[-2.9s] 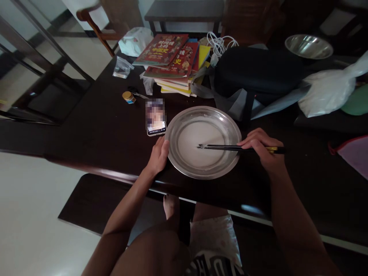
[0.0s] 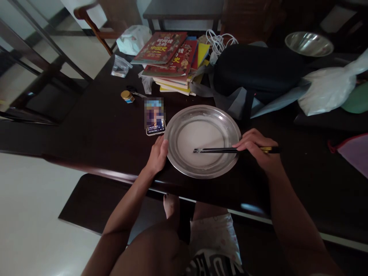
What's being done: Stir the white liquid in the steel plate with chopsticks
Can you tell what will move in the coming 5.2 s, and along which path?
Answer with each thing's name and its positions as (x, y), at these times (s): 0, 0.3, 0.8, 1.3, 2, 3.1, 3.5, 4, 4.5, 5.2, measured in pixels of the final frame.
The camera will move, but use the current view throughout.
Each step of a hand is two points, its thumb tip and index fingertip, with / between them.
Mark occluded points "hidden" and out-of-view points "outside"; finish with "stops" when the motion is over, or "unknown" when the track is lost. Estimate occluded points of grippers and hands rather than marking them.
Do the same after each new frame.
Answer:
left hand: (166, 139)/(175, 136) (166, 139)/(175, 136) (166, 139)/(175, 137) (166, 139)/(175, 136) (166, 139)/(174, 137) (166, 139)/(176, 140) (166, 139)/(169, 151) (166, 139)/(170, 150) (166, 139)/(168, 152) (166, 139)/(167, 152)

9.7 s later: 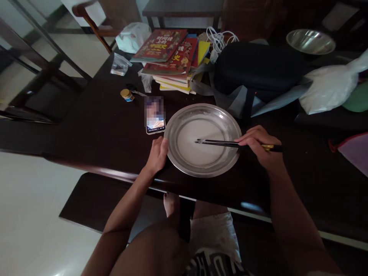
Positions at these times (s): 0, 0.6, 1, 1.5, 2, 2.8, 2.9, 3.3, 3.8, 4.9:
pair of black chopsticks with gold markings: (239, 144) (238, 145) (244, 146) (237, 147) (245, 149) (236, 147) (241, 145) (244, 147) (237, 145) (243, 147)

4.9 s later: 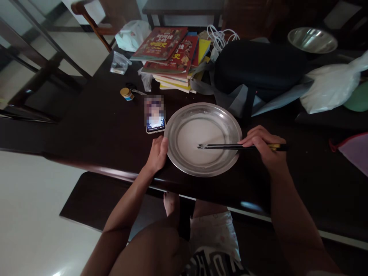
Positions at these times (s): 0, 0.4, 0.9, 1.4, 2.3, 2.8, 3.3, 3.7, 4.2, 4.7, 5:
pair of black chopsticks with gold markings: (243, 146) (238, 148) (243, 144) (236, 148) (241, 148) (238, 144) (240, 149) (234, 148) (244, 145) (236, 146) (236, 147)
right hand: (250, 138)/(240, 147) (245, 139)/(237, 148) (249, 137)/(241, 146) (244, 140)/(237, 148) (248, 138)/(241, 148) (244, 140)/(237, 148) (248, 139)/(238, 148) (243, 141)/(235, 149) (250, 137)/(240, 146) (244, 140)/(236, 148) (244, 141)/(236, 148)

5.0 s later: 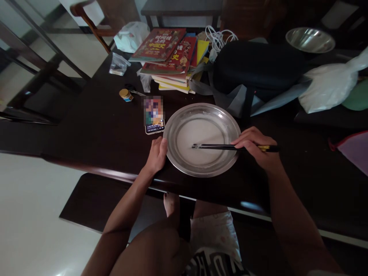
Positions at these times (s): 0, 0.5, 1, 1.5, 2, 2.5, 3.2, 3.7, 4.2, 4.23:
pair of black chopsticks with gold markings: (235, 147) (243, 145) (237, 145) (239, 148) (241, 143) (235, 147) (237, 145) (238, 149) (242, 144) (243, 146)

